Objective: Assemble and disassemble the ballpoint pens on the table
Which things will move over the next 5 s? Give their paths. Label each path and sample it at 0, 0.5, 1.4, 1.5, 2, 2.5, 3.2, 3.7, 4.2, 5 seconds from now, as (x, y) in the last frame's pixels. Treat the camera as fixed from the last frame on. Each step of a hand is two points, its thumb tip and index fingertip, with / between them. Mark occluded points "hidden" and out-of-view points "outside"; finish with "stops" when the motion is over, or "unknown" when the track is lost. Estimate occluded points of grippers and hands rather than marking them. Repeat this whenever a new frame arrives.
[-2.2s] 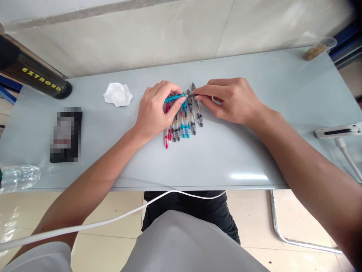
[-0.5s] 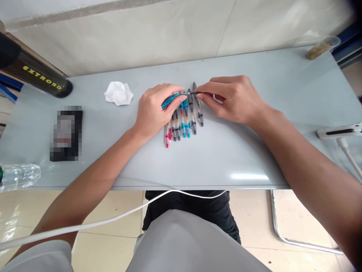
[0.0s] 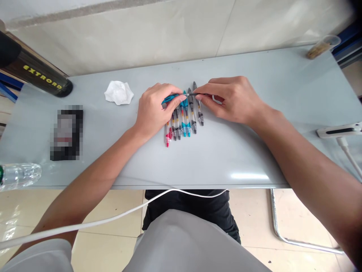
clear pen with teal grip and red clicker: (189, 94) (190, 100) (190, 87) (191, 89) (188, 97) stops
left hand: (186, 97)/(183, 98) (190, 102)/(188, 103) (184, 92)/(182, 96) (185, 93)/(182, 98) (189, 100)/(184, 100) (188, 102)/(186, 103) stops
right hand: (201, 96)/(193, 97) (195, 103)/(191, 102) (208, 84)/(205, 87) (206, 86)/(205, 91) (195, 103)/(188, 95) (194, 104)/(189, 104) (195, 103)/(188, 104) (195, 103)/(189, 101) (195, 101)/(190, 102) (195, 103)/(192, 103)

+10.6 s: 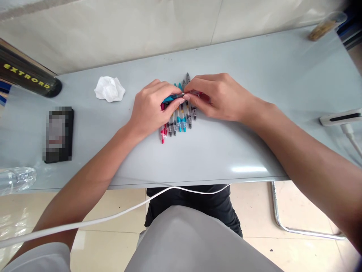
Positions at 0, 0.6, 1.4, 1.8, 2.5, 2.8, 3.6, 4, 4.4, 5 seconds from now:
left hand: (186, 100)/(182, 100) (184, 98)/(182, 95) (181, 99)/(186, 88) (182, 93)/(182, 90) (181, 94)/(182, 90) stops
right hand: (186, 98)/(186, 101) (188, 94)/(186, 97) (187, 94)/(183, 93) (188, 92)/(184, 91) (188, 94)/(186, 93) (189, 96)/(186, 92) (188, 96)/(186, 98) stops

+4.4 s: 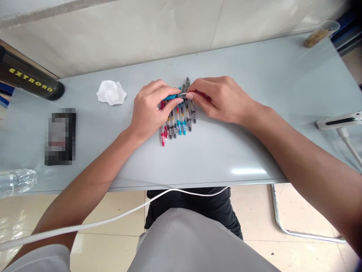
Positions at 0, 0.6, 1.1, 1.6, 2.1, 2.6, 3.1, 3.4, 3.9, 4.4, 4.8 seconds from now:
clear pen with teal grip and red clicker: (184, 95) (184, 94) (184, 96) (186, 92) (189, 86) (191, 81) (248, 60) (252, 72) (250, 70) (235, 57) (210, 61)
left hand: (183, 99)/(182, 94) (182, 99)/(181, 94) (183, 98)/(182, 97) (182, 97)/(182, 95) (183, 95)/(183, 93) (185, 95)/(184, 90) (152, 68)/(154, 68) (144, 63)/(150, 68) (151, 68)/(154, 72) (170, 84)/(174, 80) (173, 88)/(176, 83)
right hand: (187, 100)/(189, 99) (189, 98)/(189, 100) (186, 96)/(194, 104) (186, 92)/(200, 99) (189, 78)/(200, 88) (198, 64)/(208, 79) outside/(271, 41) (275, 28)/(276, 55) (281, 27)/(279, 52) outside/(255, 35) (217, 41)/(209, 72)

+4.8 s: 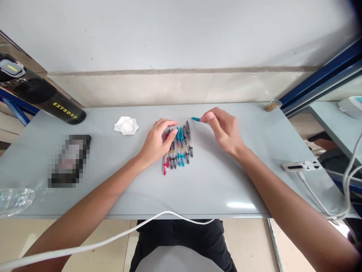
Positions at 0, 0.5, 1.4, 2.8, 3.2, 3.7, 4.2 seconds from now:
clear pen with teal grip and red clicker: (204, 120) (192, 136) (194, 149) stops
left hand: (177, 130)/(179, 126) (175, 128)/(179, 126) (181, 136)/(187, 128) (181, 134)/(184, 129) (164, 124)/(166, 120) (49, 188)/(42, 174) (53, 187)/(51, 172)
right hand: (208, 112)/(203, 124) (189, 135)/(187, 122) (187, 143)/(182, 125) (188, 138)/(184, 129) (195, 129)/(192, 124) (199, 126)/(196, 125) (197, 127)/(195, 126)

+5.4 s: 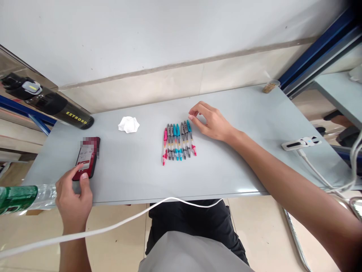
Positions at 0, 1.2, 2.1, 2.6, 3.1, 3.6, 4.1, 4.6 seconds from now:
red ballpoint pen: (165, 147) (165, 147) (149, 124) (179, 114) (184, 118) (181, 118) (178, 113) (179, 115)
left hand: (89, 175)/(83, 162) (163, 162)/(165, 150) (153, 125)/(150, 120) (188, 119)/(181, 115) (176, 114)/(176, 114) (173, 113)/(173, 124) (168, 108)/(166, 127) (171, 113)/(171, 110)
right hand: (190, 117)/(191, 118) (190, 120)/(188, 121) (191, 119)/(189, 120) (188, 120)/(185, 119) (188, 120)/(187, 124) (185, 122)/(189, 127) (183, 115)/(182, 118) (184, 117)/(182, 118)

